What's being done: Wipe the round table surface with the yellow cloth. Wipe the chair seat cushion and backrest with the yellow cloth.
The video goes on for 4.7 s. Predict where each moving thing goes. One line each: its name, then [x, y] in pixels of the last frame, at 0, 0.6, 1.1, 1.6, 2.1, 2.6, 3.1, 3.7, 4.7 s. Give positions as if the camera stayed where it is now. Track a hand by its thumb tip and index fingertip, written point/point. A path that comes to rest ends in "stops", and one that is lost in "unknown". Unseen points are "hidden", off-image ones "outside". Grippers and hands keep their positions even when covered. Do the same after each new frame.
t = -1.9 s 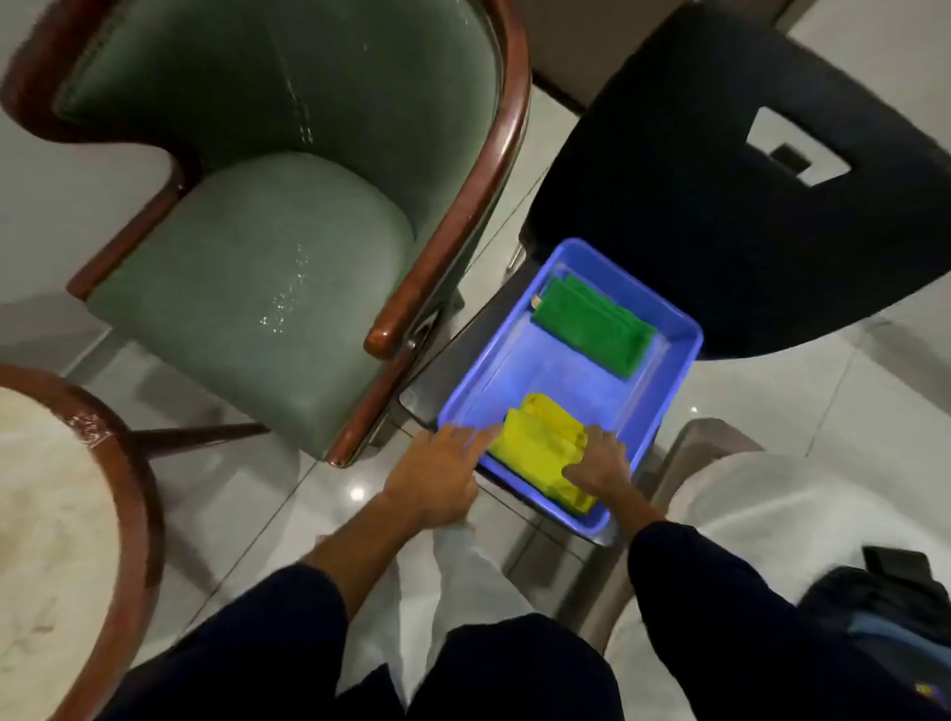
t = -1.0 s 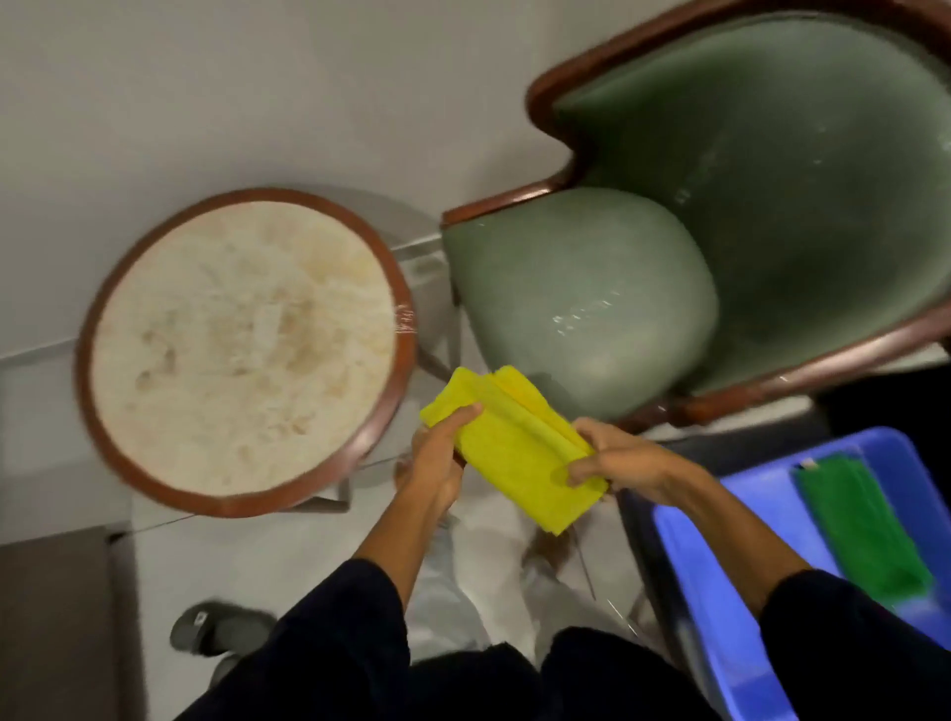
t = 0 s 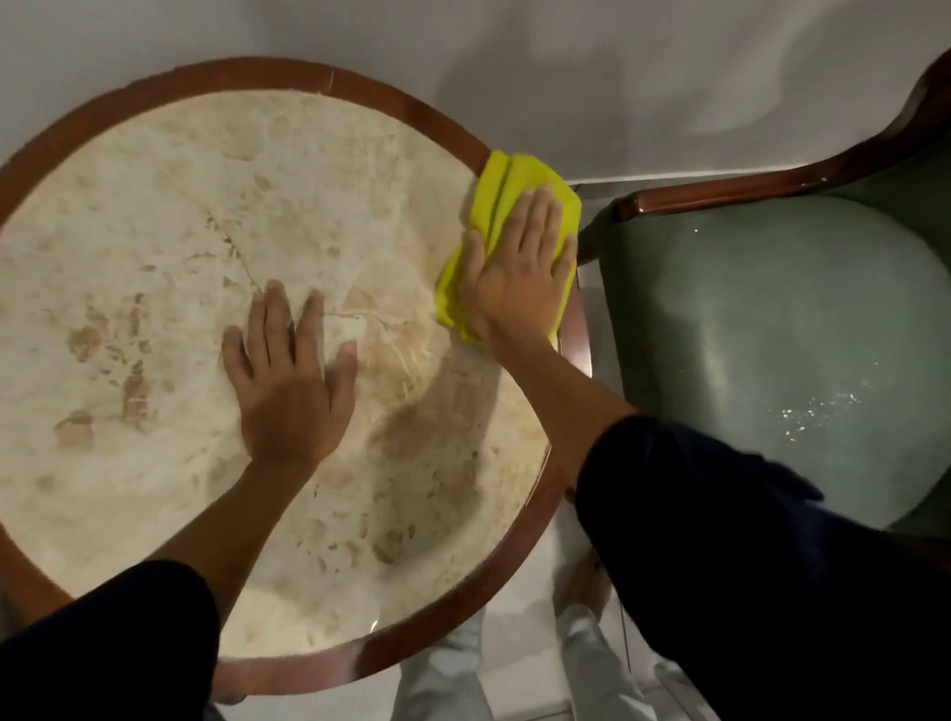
yellow cloth: [508, 245] [542, 311] [500, 464] [844, 483] [876, 349] [776, 422] [703, 260] [860, 313] [930, 313]
left hand: [337, 344]/[303, 295] [322, 342]/[305, 295] [492, 444]/[516, 367] [786, 482]/[769, 447] [623, 309]/[595, 258] [613, 307]/[592, 268] [622, 300]/[603, 253] [622, 306]/[600, 261] [731, 345]/[714, 278]
right hand: [472, 236]/[525, 203] [489, 325]/[524, 270] [528, 473]/[580, 479] [891, 429]/outside [846, 318]/[888, 306] [751, 407]/[761, 368] [664, 249]/[687, 211] [821, 282]/[860, 267] [900, 280]/[938, 279]

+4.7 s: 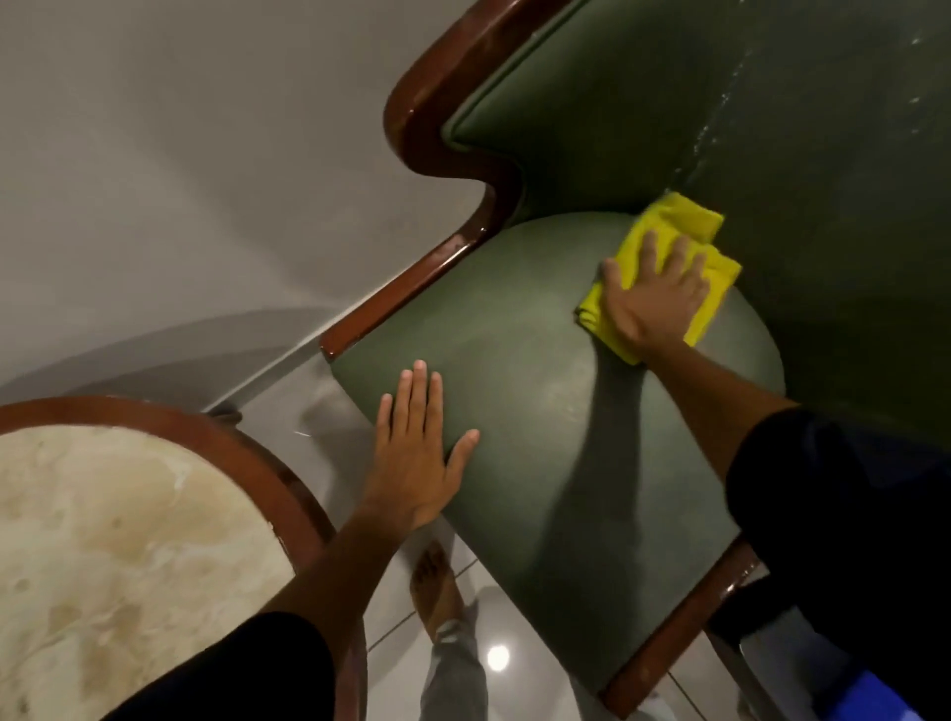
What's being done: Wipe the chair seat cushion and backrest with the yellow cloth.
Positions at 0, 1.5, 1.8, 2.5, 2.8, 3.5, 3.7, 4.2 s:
yellow cloth: [660, 277] outside outside outside outside outside outside [766, 57]
left hand: [468, 431]/[426, 373] outside [718, 3]/outside outside outside outside outside outside
right hand: [609, 267]/[650, 240] outside outside [932, 11]/outside outside outside outside [712, 49]/outside

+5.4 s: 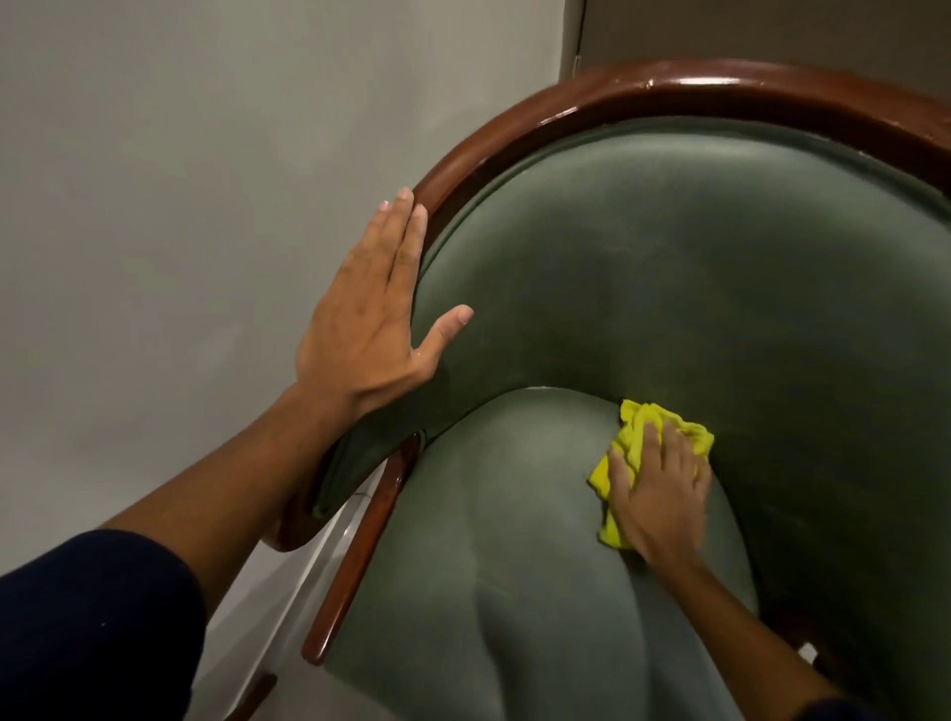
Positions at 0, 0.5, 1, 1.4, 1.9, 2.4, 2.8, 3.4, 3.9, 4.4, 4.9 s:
yellow cloth: [648, 467] [571, 425] [469, 467] [588, 439] [763, 679] outside outside [467, 260] [887, 323] [850, 680] outside
left hand: [464, 307]/[409, 205] [469, 307]/[411, 207] [469, 318]/[411, 208] [468, 319]/[413, 207] [463, 322]/[411, 208] [465, 319]/[415, 204] [467, 321]/[414, 205] [464, 309]/[393, 211] [477, 389]/[499, 294] outside outside
right hand: [619, 461]/[652, 437] [549, 393]/[561, 404] [444, 468]/[444, 454] [577, 428]/[586, 395] [790, 621]/[794, 563] outside outside [481, 323]/[440, 264] [888, 375]/[815, 324] [804, 691]/[783, 667] outside

